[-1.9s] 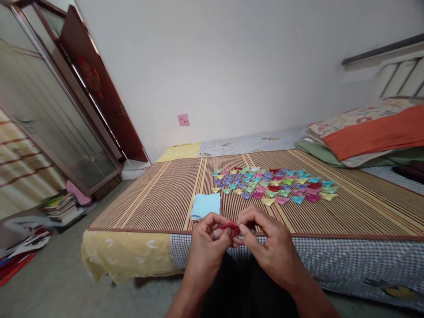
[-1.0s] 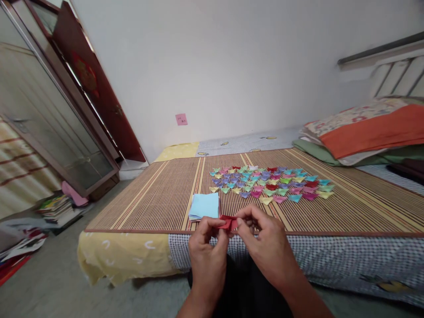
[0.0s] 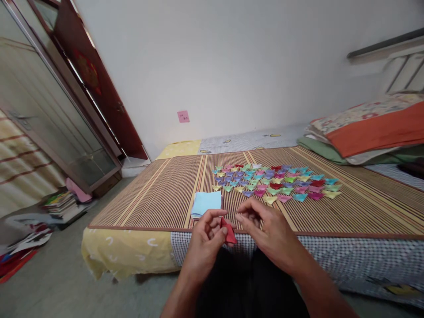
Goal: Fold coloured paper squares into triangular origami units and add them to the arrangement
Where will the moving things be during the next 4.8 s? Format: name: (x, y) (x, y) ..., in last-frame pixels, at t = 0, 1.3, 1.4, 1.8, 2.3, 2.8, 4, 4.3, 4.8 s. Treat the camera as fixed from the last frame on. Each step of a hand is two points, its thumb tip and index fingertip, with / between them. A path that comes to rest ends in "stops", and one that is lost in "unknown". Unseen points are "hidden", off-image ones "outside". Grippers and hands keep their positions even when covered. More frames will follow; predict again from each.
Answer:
left hand: (233, 225)/(228, 215) (234, 233)/(230, 237) (233, 232)/(231, 239) (232, 229)/(230, 236) (231, 229)/(231, 237) (226, 226)/(229, 231) (234, 231)/(235, 233) (232, 237)/(234, 237) (234, 234)/(236, 231)
right hand: (236, 216)/(236, 221) (242, 232)/(240, 245) (242, 231)/(242, 245) (238, 228)/(235, 239) (236, 226)/(233, 236) (243, 222)/(240, 229) (245, 228)/(241, 236) (238, 232)/(232, 238) (238, 230)/(237, 239)

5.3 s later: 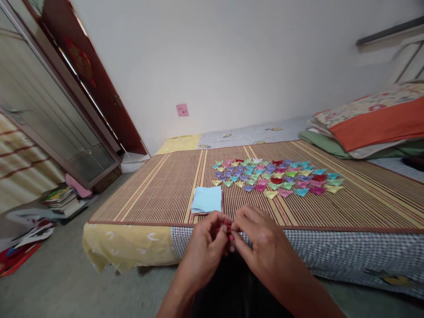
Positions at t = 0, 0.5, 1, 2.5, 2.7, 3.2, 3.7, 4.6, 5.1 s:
red origami paper piece: (228, 232) (226, 234) (227, 237) hidden hidden hidden (229, 235) (237, 232) (235, 232)
left hand: (232, 223)/(235, 229) (229, 225)/(233, 230) (230, 230)/(233, 233) (222, 217)/(230, 212) (227, 226)/(228, 215) (228, 229)/(237, 228) (228, 227)/(235, 231) (234, 232)/(237, 240) (231, 231)/(238, 236)
right hand: (239, 227)/(236, 239) (236, 230)/(234, 242) (236, 235)/(235, 245) (228, 234)/(222, 238) (229, 235)/(223, 240) (235, 234)/(230, 242) (238, 232)/(230, 236) (244, 230)/(240, 227) (244, 230)/(240, 232)

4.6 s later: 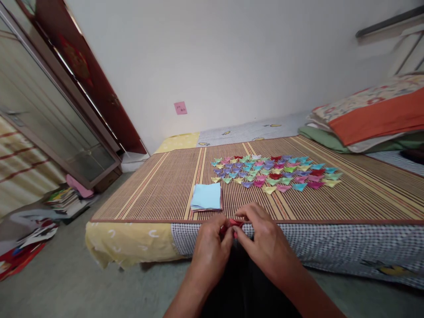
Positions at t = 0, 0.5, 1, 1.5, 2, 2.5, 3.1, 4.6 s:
left hand: (231, 226)/(234, 234) (229, 225)/(236, 231) (228, 223)/(234, 226) (225, 224)/(231, 230) (225, 225)/(231, 232) (225, 225)/(230, 231) (228, 227)/(235, 230) (233, 222)/(230, 221)

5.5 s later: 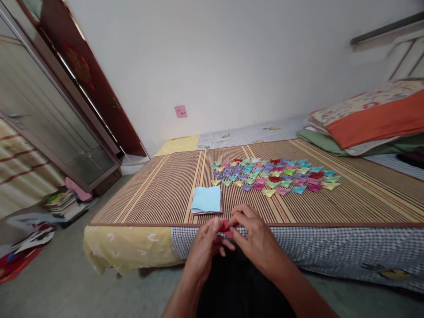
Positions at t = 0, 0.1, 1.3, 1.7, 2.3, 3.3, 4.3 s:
red origami paper piece: (226, 228) (235, 224) (254, 193) stops
light blue paper square: (207, 199) (207, 199) (207, 199) (207, 199) (207, 199) hidden (207, 228)
right hand: (234, 225)/(231, 230) (243, 223)/(239, 226) (257, 187)/(257, 183) (256, 202)/(251, 200) (262, 204)/(258, 204) unknown

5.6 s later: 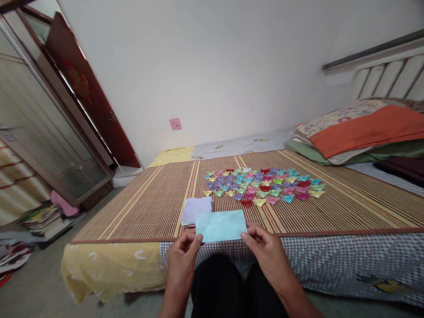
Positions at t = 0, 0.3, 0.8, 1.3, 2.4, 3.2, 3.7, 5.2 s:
light blue paper square: (221, 226) (217, 227) (219, 241) (215, 234) (215, 228) (233, 269) (218, 249) (224, 265)
left hand: (203, 233)/(199, 244) (204, 237)/(196, 228) (217, 241)/(219, 254) (216, 236)/(219, 249) (217, 238)/(219, 238) (219, 246)/(220, 235) (217, 241)/(221, 244) (222, 260)/(234, 282)
right hand: (240, 231)/(245, 241) (236, 234)/(245, 238) (236, 236)/(239, 240) (244, 233)/(239, 224) (228, 240)/(227, 246) (230, 245)/(227, 251) (237, 255)/(225, 261) (214, 241)/(218, 250)

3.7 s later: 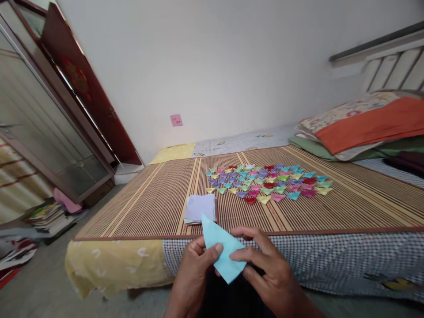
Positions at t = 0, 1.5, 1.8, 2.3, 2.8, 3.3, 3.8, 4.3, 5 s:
light blue paper square: (224, 250) (231, 267) (228, 264) (220, 245) (223, 248) (226, 244) (231, 248) (230, 249) (220, 250)
left hand: (223, 242)/(226, 245) (228, 262)/(241, 285) (226, 262)/(232, 275) (221, 238)/(218, 223) (223, 248)/(224, 240) (216, 243)/(207, 219) (220, 240)/(225, 247) (221, 237)/(226, 247) (198, 234)/(219, 235)
right hand: (244, 257)/(232, 263) (220, 242)/(224, 251) (225, 253)/(229, 259) (231, 238)/(225, 247) (238, 238)/(230, 240) (233, 232)/(235, 243) (235, 233)/(237, 241) (232, 230)/(236, 243) (233, 239)/(226, 230)

